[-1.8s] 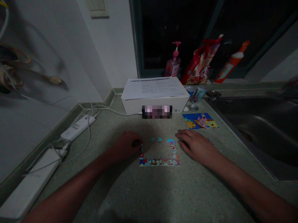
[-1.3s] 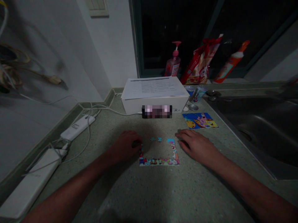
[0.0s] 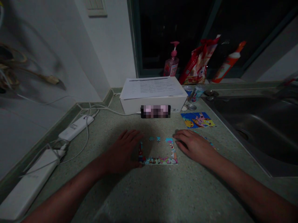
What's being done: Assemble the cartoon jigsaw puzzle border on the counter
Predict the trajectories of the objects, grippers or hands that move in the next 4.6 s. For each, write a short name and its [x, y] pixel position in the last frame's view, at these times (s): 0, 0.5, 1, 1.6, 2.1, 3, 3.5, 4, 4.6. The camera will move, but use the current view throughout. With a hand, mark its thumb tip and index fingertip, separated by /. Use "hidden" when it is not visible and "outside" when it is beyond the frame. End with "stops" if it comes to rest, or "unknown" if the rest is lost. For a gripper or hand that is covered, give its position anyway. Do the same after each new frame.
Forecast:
small light blue puzzle piece: hidden hidden [128, 134] [128, 134] [128, 134] [128, 135] [129, 136] [132, 137] [136, 133]
left hand: [141, 165]/[144, 137] [137, 141]/[138, 138] [126, 132]/[127, 133] [126, 152]/[128, 148] [127, 151]/[127, 149] [125, 148]/[128, 149] [124, 148]/[126, 148] [130, 141]/[132, 141] [136, 136]/[138, 136]

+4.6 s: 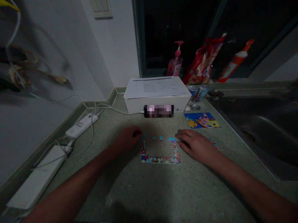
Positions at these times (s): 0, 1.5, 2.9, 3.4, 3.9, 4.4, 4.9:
left hand: [139, 135]/[141, 135] [123, 133]/[127, 132] [123, 135]/[125, 133] [123, 134]/[125, 134] [123, 132]/[126, 131] [124, 134]/[127, 133] [130, 136]/[135, 134]

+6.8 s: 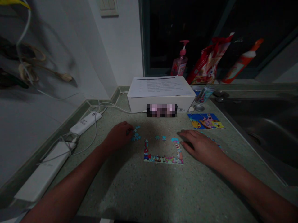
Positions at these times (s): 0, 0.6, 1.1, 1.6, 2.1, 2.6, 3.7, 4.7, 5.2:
left hand: [131, 132]/[134, 132] [130, 138]/[132, 138] [131, 139]/[132, 140] [137, 141]/[141, 144] [140, 144]/[144, 146] [140, 143]/[144, 146] [127, 131]/[127, 134] [132, 131]/[134, 131] [133, 131]/[134, 132]

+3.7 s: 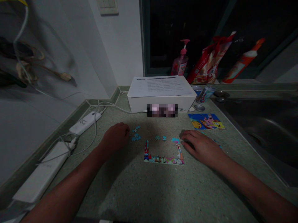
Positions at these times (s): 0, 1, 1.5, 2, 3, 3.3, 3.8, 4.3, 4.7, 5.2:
small light blue puzzle piece: [138, 127] [138, 127] [138, 127] [138, 128] [143, 131] stops
left hand: [126, 131]/[127, 134] [132, 131]/[133, 131] [132, 131]/[134, 132] [136, 128]/[137, 127] [140, 131]/[142, 130] [140, 132]/[144, 130] [140, 132]/[143, 131] [137, 131]/[140, 130] [129, 129]/[131, 130] [131, 134]/[137, 134]

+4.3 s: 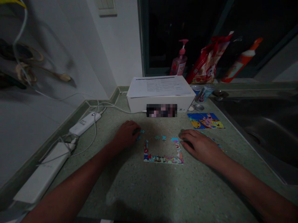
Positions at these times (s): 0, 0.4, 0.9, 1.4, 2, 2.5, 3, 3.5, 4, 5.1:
light blue puzzle edge piece: hidden hidden [134, 133] [136, 134] [132, 134] [127, 133] [128, 132] [129, 133] [129, 131] [147, 137]
left hand: [137, 131]/[140, 130] [129, 129]/[131, 130] [131, 134]/[137, 134] [134, 138]/[138, 137] [130, 139]/[132, 138] [124, 136]/[125, 134] [123, 135]/[126, 135] [125, 136]/[127, 134] [126, 134]/[128, 133] [144, 136]/[146, 137]

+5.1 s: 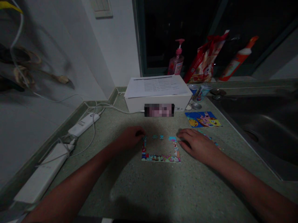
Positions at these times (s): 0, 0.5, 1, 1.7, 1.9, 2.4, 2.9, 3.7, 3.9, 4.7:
left hand: [142, 136]/[145, 136] [142, 137]/[145, 137] [141, 138]/[144, 138] [143, 137]/[145, 138] [143, 136]/[144, 137] [128, 130]/[129, 130] [130, 133]/[131, 134] [130, 133]/[132, 135] [130, 133]/[131, 134] [127, 131]/[129, 132]

